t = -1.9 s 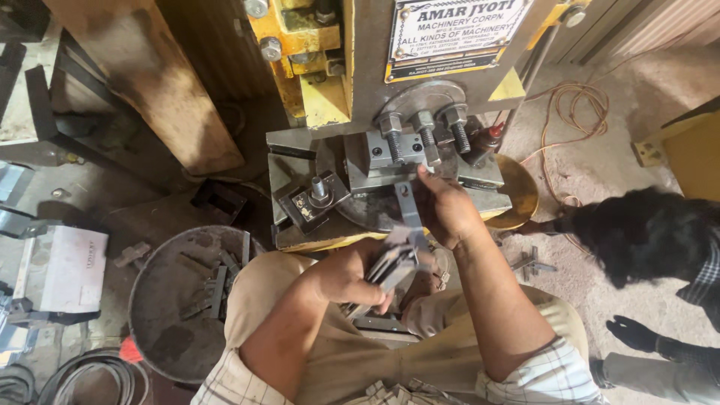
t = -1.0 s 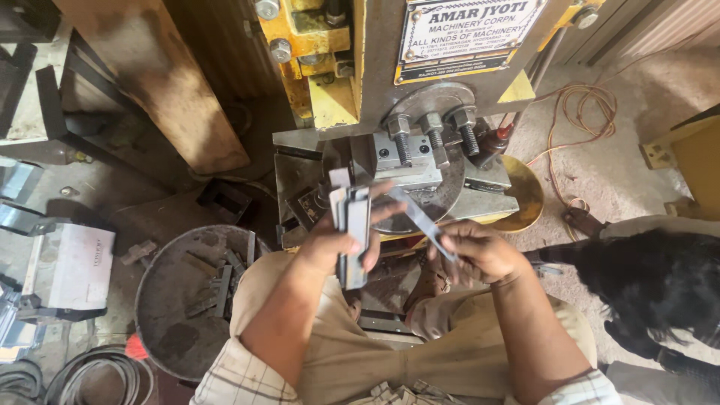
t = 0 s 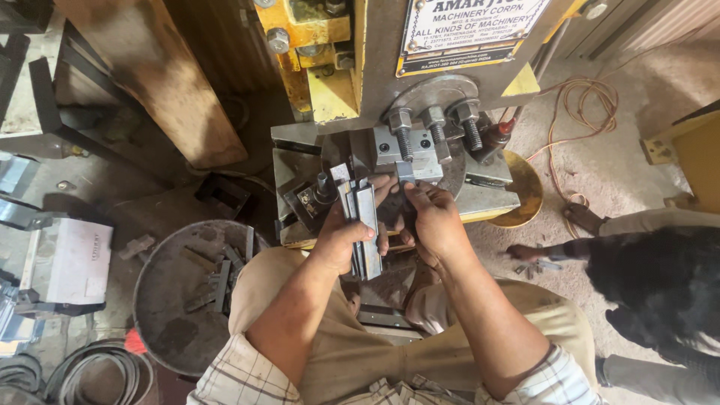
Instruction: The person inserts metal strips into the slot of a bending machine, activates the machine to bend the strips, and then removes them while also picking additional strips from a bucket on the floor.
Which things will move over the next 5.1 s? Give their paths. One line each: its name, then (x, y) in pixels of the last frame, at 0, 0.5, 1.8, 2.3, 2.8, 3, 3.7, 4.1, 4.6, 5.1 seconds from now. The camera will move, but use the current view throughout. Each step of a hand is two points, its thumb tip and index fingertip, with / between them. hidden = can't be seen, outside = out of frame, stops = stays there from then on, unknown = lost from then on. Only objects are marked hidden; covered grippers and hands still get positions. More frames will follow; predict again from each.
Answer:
bundle of metal strips: (361, 225) (361, 224) (388, 231) (375, 226) (377, 223) (375, 218) (374, 226) (371, 226) (373, 226) (387, 236)
flat metal strip: hidden hidden (408, 222) (395, 221) (395, 223) (398, 220) (412, 193) (411, 193) (412, 194) (412, 188)
left hand: (365, 233)/(384, 180) (365, 233)/(383, 180) (399, 227)/(402, 202) (392, 220)/(390, 200) (392, 214)/(389, 200) (390, 211)/(384, 188) (390, 225)/(390, 194) (388, 225)/(387, 196) (389, 226)/(386, 199) (403, 245)/(413, 193)
right hand: (409, 183)/(394, 194) (415, 184)/(401, 195) (415, 253)/(418, 216) (415, 248)/(419, 217) (421, 250)/(425, 215) (425, 254)/(423, 215) (427, 201)/(444, 185) (423, 191)/(441, 176) (425, 191)/(443, 178) (436, 168)/(431, 167)

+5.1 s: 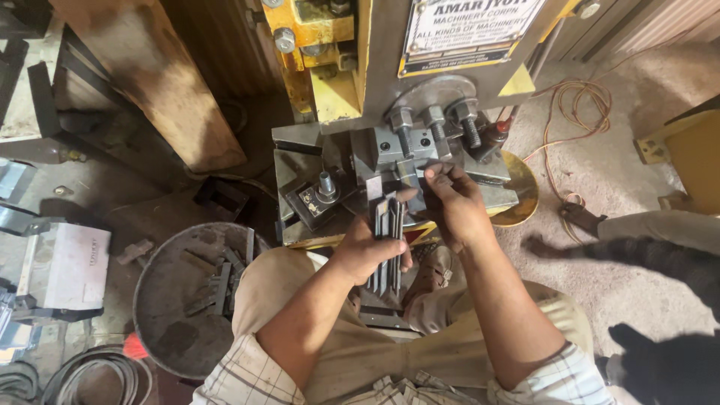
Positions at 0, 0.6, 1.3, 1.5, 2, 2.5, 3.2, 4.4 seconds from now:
bundle of metal strips: (386, 239) (366, 236) (359, 225) (361, 226) (362, 227) (362, 226) (363, 226) (382, 239)
flat metal strip: (411, 191) (427, 211) (410, 209) (415, 205) (408, 194) (408, 195) (409, 193) hidden
left hand: (402, 247)/(412, 197) (381, 253)/(399, 190) (374, 226)/(375, 173) (375, 227)/(376, 178) (375, 227)/(375, 182) (376, 226)/(375, 182) (378, 224)/(375, 184) (387, 233)/(400, 194)
right hand: (433, 172)/(428, 171) (471, 214)/(455, 198) (422, 230)/(412, 237) (426, 226)/(417, 229) (413, 189)/(408, 194) (411, 191)/(406, 195) (415, 196)/(404, 202) (446, 239)/(435, 246)

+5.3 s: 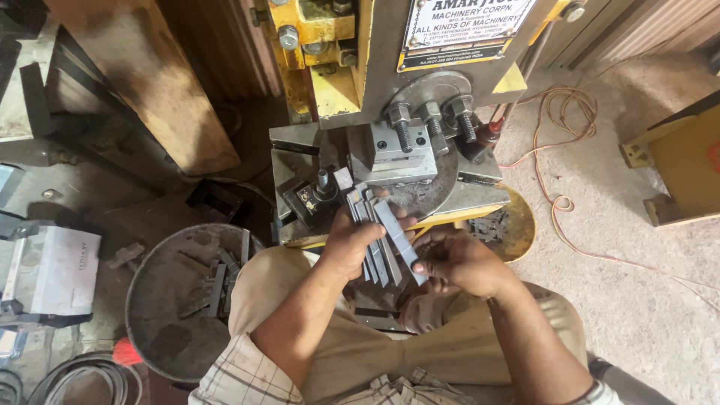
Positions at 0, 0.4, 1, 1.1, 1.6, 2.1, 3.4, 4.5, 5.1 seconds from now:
bundle of metal strips: (367, 230) (356, 223) (359, 230) (360, 231) (360, 228) (357, 227) stops
flat metal strip: (399, 241) (407, 202) (403, 190) (402, 190) (403, 191) (406, 194) (401, 201) (404, 190) (403, 188)
left hand: (381, 230)/(383, 195) (370, 220)/(365, 182) (375, 229)/(377, 188) (375, 229)/(377, 188) (375, 229)/(376, 187) (371, 225)/(370, 186) stops
right hand: (419, 268)/(415, 259) (422, 218)/(416, 226) (407, 186)/(402, 194) (407, 186)/(401, 195) (407, 185)/(401, 192) (407, 187)/(396, 197) (403, 213)/(390, 213) (403, 178)/(394, 185) (406, 178)/(396, 184)

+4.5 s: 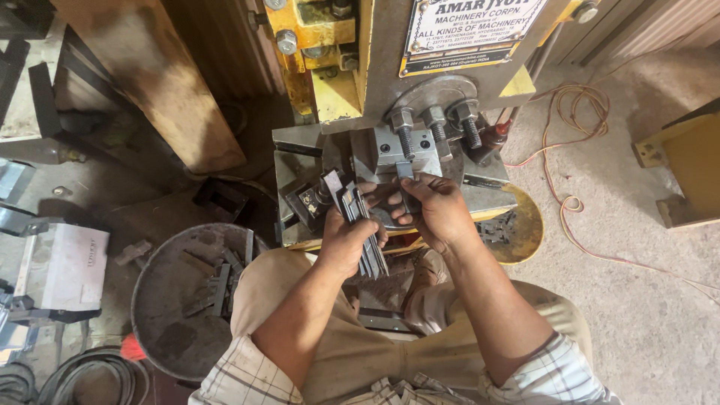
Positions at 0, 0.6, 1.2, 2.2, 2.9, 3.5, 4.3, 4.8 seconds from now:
bundle of metal strips: (358, 225) (359, 225) (368, 232) (376, 231) (371, 233) (369, 235) (365, 231) (378, 241)
flat metal strip: (408, 191) (408, 189) (467, 212) hidden hidden hidden hidden hidden
flat metal strip: hidden hidden hidden (398, 229) (423, 202) (410, 195) stops
left hand: (372, 225)/(372, 188) (373, 225)/(372, 188) (380, 220)/(376, 187) (387, 222)/(386, 187) (387, 222)/(386, 193) (385, 231)/(389, 188) (380, 227)/(384, 186) (395, 240)/(404, 194)
right hand: (408, 179)/(399, 186) (410, 179)/(400, 185) (477, 231)/(467, 234) (416, 258)/(411, 265) (445, 217)/(439, 235) (418, 186)/(406, 202) (418, 188)/(410, 207) (432, 173)/(404, 194)

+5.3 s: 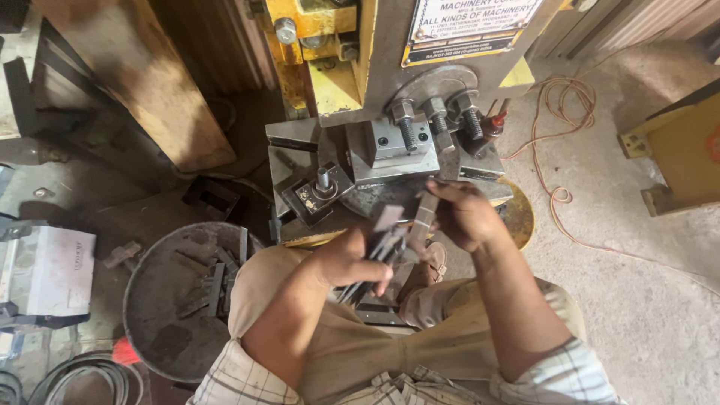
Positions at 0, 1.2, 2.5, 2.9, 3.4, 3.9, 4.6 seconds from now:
bundle of metal strips: (371, 259) (350, 225) (356, 227) (358, 226) (361, 229) (364, 232) (354, 230)
flat metal strip: (422, 224) (404, 191) (410, 193) (512, 199) hidden hidden hidden
flat metal strip: hidden hidden hidden hidden (386, 233) (411, 203) (403, 191)
left hand: (388, 272)/(410, 227) (367, 219)/(366, 174) (367, 223)/(370, 176) (368, 219)/(364, 185) (379, 222)/(377, 185) (376, 223)/(374, 184) (371, 224)/(370, 183)
right hand: (434, 183)/(426, 192) (409, 184)/(403, 198) (413, 192)/(405, 199) (525, 218)/(521, 216) (403, 267)/(398, 267) (427, 227)/(421, 238) (409, 185)/(403, 194)

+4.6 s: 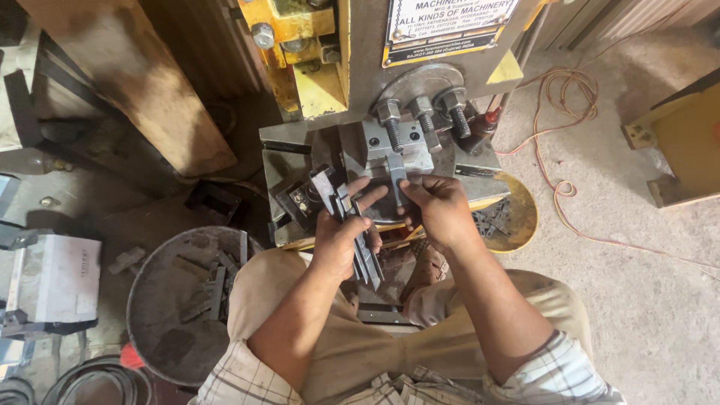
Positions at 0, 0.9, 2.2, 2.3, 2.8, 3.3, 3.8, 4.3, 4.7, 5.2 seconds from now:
bundle of metal strips: (350, 228) (351, 229) (339, 241) (337, 232) (344, 231) (343, 230) (343, 230) (341, 226) (343, 226) (349, 224)
flat metal strip: (398, 188) (400, 193) (414, 251) (411, 221) (415, 195) (399, 190) (399, 190) (403, 188) (412, 197) hidden
left hand: (366, 223)/(366, 182) (365, 223)/(367, 184) (353, 256)/(379, 228) (347, 237)/(368, 185) (356, 231)/(368, 180) (356, 230)/(367, 183) (356, 227)/(365, 183) (353, 223)/(362, 185) (354, 216)/(355, 196) (360, 220)/(363, 195)
right hand: (404, 182)/(399, 191) (405, 185)/(400, 192) (447, 250)/(442, 268) (439, 239)/(433, 260) (434, 214)/(420, 226) (403, 186)/(397, 194) (402, 185)/(394, 192) (405, 185)/(399, 194) (430, 223)/(417, 225) (516, 215)/(523, 205)

